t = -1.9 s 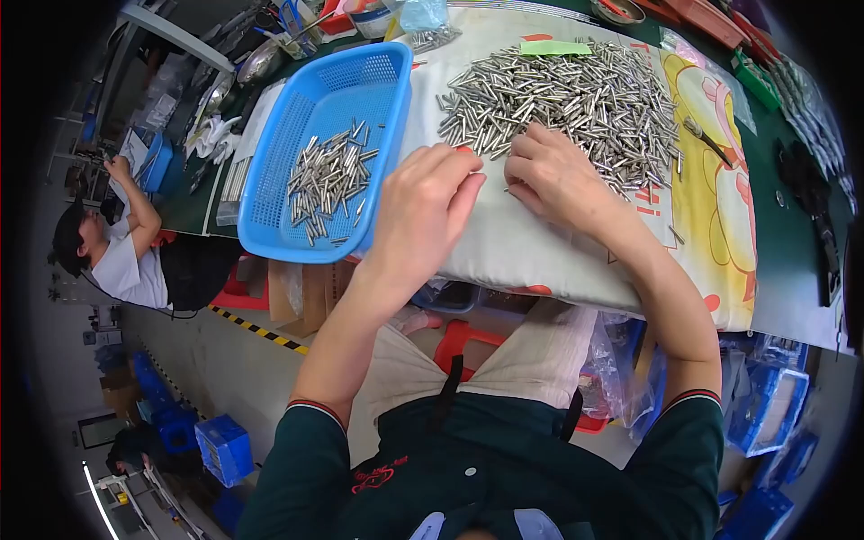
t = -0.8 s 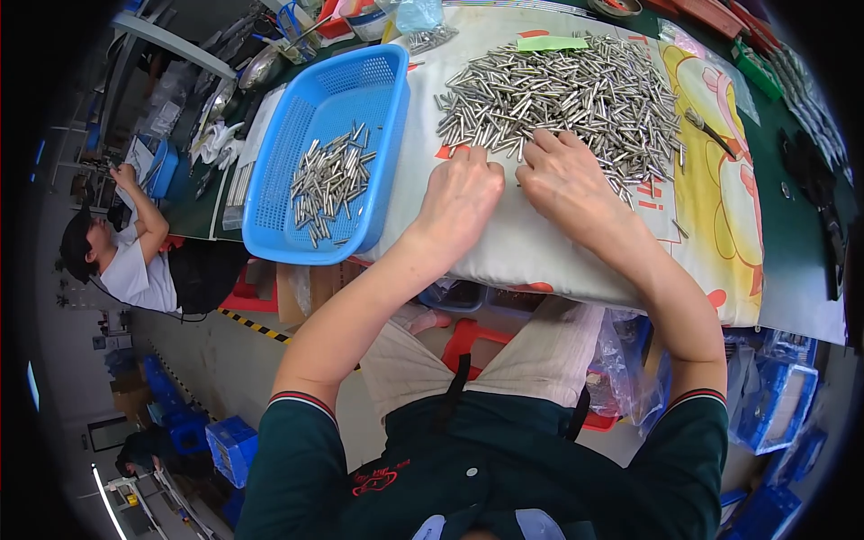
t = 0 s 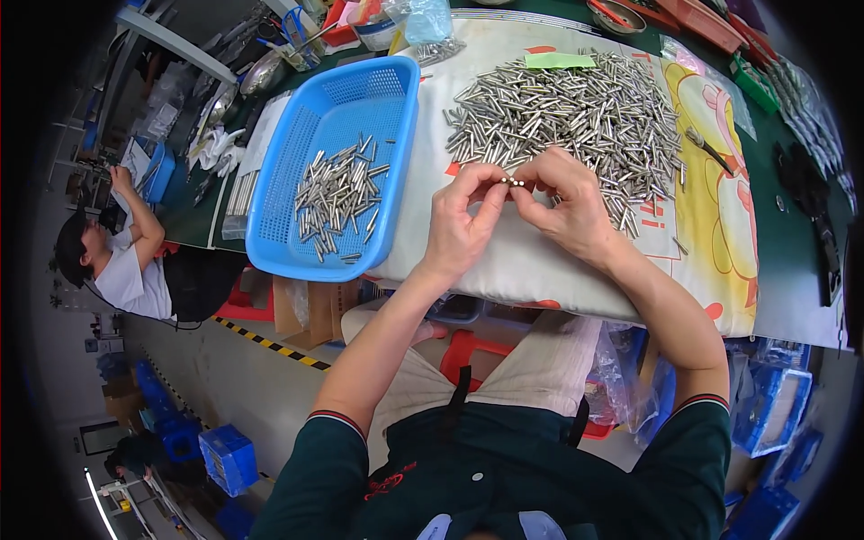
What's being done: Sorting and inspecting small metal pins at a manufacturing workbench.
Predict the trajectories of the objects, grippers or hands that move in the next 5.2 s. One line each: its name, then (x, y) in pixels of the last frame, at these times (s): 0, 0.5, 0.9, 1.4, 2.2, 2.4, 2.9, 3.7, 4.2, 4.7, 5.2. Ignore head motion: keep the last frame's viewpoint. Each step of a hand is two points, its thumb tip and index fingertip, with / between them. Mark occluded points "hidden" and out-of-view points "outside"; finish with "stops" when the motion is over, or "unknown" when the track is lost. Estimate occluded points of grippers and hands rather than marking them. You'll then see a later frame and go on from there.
bunch of small metal pins: (513, 181) (512, 180) (515, 180) (513, 179) (505, 197) (498, 207) (510, 197) (511, 176) (497, 179) (499, 176) (491, 183)
left hand: (499, 187)/(499, 179) (500, 188)/(503, 181) (500, 188)/(503, 180) (502, 189)/(505, 182) (403, 59)/(406, 49) (396, 37)/(391, 33) (440, 22)/(436, 18) (513, 189)/(523, 184) (487, 177)/(500, 180) (497, 183)/(508, 178) (488, 188)/(494, 175)
right hand: (518, 194)/(514, 182) (517, 194)/(517, 183) (518, 191)/(521, 182) (516, 190)/(519, 180) (508, 203)/(513, 201) (502, 212)/(506, 210) (513, 203)/(517, 199) (518, 176)/(513, 175) (519, 174)/(537, 167) (514, 184)/(518, 182) (502, 194)/(502, 183)

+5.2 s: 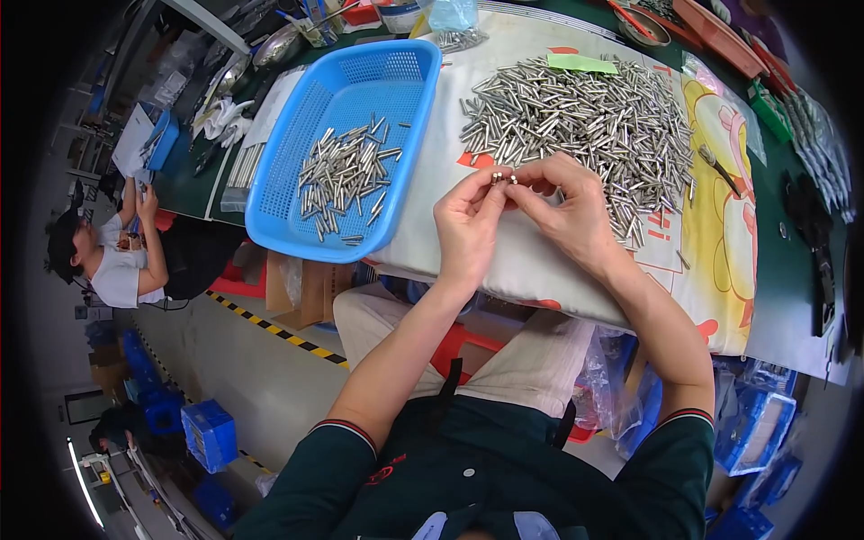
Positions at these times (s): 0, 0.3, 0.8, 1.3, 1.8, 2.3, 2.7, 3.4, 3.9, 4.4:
bunch of small metal pins: (504, 177) (512, 181) (515, 180) (512, 184) (518, 182) (523, 188) (547, 190) (545, 206) (522, 172) (506, 187)
left hand: (499, 182)/(507, 169) (504, 186)/(512, 168) (504, 188)/(510, 169) (505, 189)/(513, 169) (512, 189)/(520, 175) (518, 198)/(529, 191) (530, 209)/(525, 157) (537, 213)/(559, 202) (523, 179)/(538, 171) (503, 192)/(515, 196)
right hand: (513, 190)/(515, 178) (516, 190)/(519, 180) (520, 187)/(522, 178) (520, 191)/(519, 179) (518, 190)/(522, 179) (524, 194)/(526, 181) (541, 168)/(538, 186) (534, 184)/(532, 196) (530, 178)/(519, 193) (525, 194)/(521, 189)

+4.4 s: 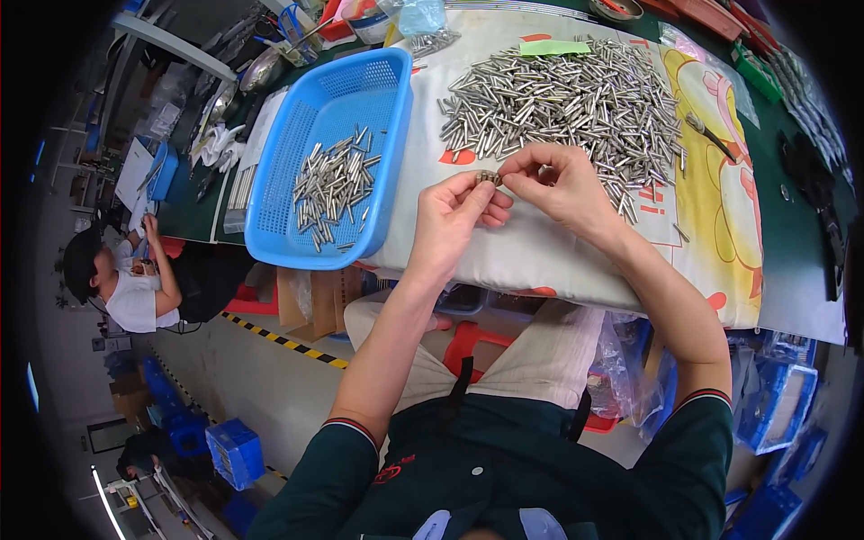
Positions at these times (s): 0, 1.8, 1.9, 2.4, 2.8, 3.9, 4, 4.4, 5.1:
bunch of small metal pins: (487, 178) (321, 167) (312, 162) hidden hidden hidden hidden hidden hidden
left hand: (486, 184)/(499, 187) (336, 176)/(351, 177) (322, 174)/(334, 173) (489, 164)/(492, 131) (482, 216)/(492, 186) (466, 194)/(462, 187) (466, 191)/(463, 186) (469, 192)/(468, 187) (509, 169)/(500, 167)
right hand: (507, 183)/(503, 179) (532, 142)/(529, 141) (530, 144)/(528, 143) (532, 146)/(516, 122) (526, 175)/(515, 167) (515, 180)/(511, 166) (517, 180)/(514, 169) (519, 180)/(519, 172) (527, 162)/(519, 150)

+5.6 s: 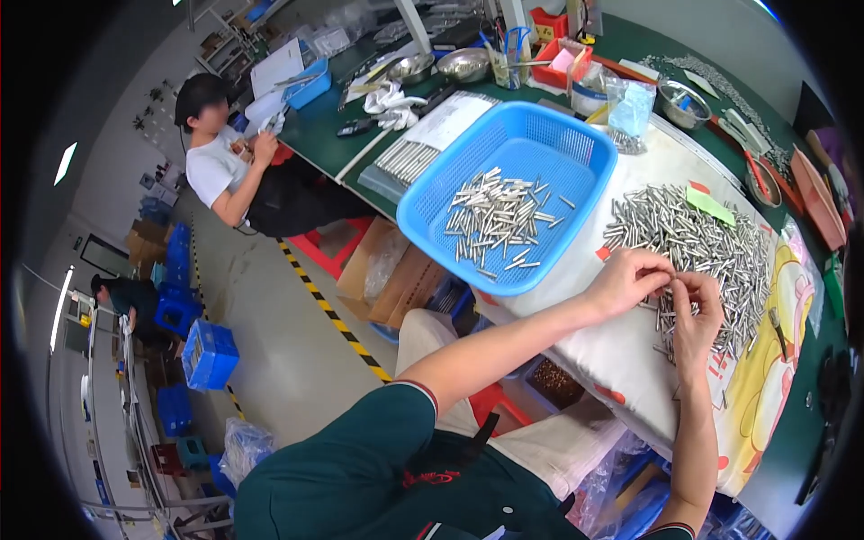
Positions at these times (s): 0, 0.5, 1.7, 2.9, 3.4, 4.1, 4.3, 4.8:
bunch of small metal pins: (672, 277) (663, 294) (652, 290) (650, 292) (650, 293) (665, 320) (665, 328) (663, 279)
left hand: (662, 279)/(668, 277) (654, 300)/(664, 296) (645, 293)/(657, 284) (642, 295)/(660, 266) (641, 298)/(665, 262) (655, 320)/(688, 299) (661, 324)/(686, 320) (660, 286)/(671, 277)
right hand: (674, 285)/(677, 283) (666, 301)/(672, 299) (653, 298)/(660, 291) (652, 302)/(654, 290) (651, 303)/(656, 289) (670, 292)/(660, 293) (669, 295)/(660, 295) (672, 283)/(661, 288)

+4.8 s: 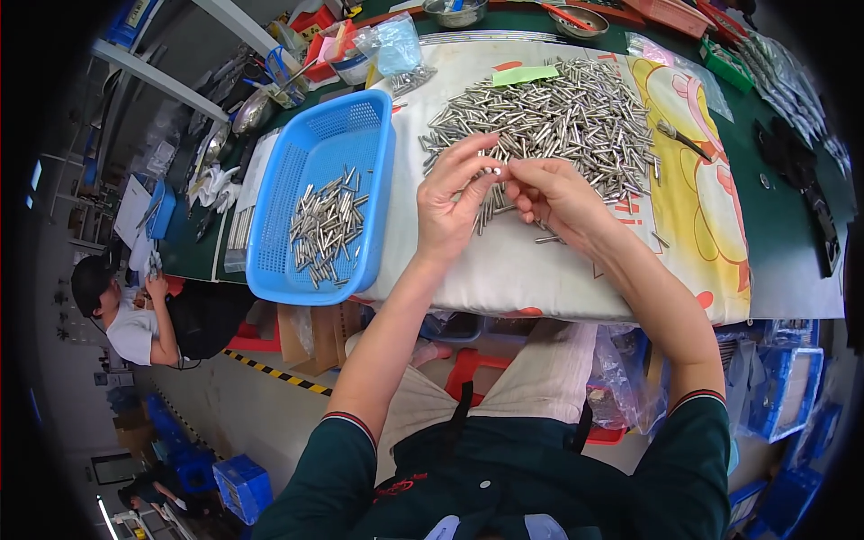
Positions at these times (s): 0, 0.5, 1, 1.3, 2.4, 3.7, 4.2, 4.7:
bunch of small metal pins: (493, 170) (481, 176) (483, 177) (482, 177) (485, 184) (390, 222) hidden hidden
left hand: (492, 178)/(497, 162) (487, 183)/(492, 167) (486, 184)/(493, 166) (487, 184)/(495, 169) (465, 175)/(495, 174) (393, 223)/(391, 212) (410, 237)/(410, 225) (444, 242)/(451, 224)
right hand: (506, 167)/(499, 179) (502, 179)/(495, 174) (503, 180)/(496, 176) (502, 180)/(496, 176) (511, 171)/(504, 168) (507, 171)/(502, 167) (494, 219)/(490, 213) (490, 241)/(493, 229)

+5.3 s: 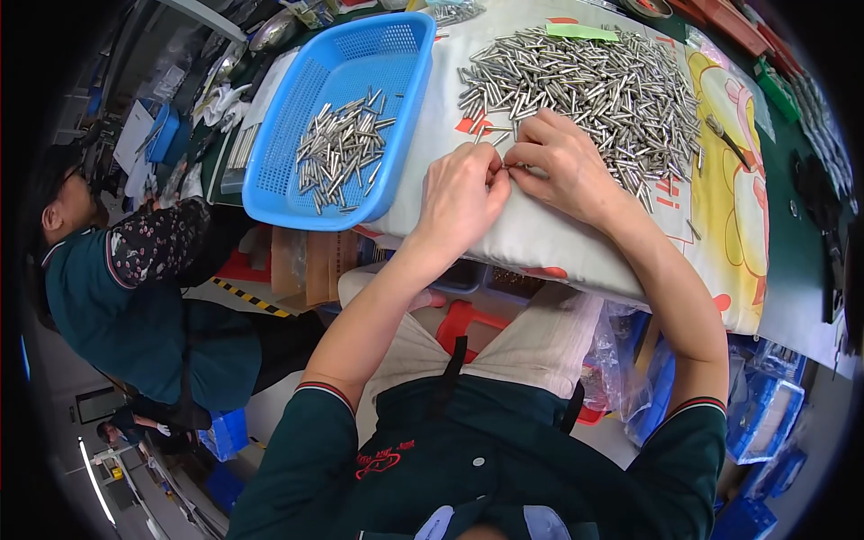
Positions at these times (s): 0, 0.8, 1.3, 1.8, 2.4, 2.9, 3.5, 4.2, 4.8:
bunch of small metal pins: (504, 165) (525, 132) (539, 111) (540, 105) (545, 107) (547, 104) (541, 118) stops
left hand: (491, 172)/(486, 169) (482, 185)/(481, 177) (526, 118)/(526, 111) (530, 110)/(537, 100) (537, 117)/(541, 103) (531, 113)/(538, 103) (524, 109)/(538, 115) (529, 117)/(534, 112) (541, 133)/(541, 108)
right hand: (517, 172)/(513, 161) (523, 170)/(525, 168) (545, 127)/(549, 122) (545, 118)/(542, 100) (549, 121)/(547, 102) (549, 119)/(552, 111) (548, 114)/(550, 125) (540, 122)/(542, 118) (544, 119)/(541, 115)

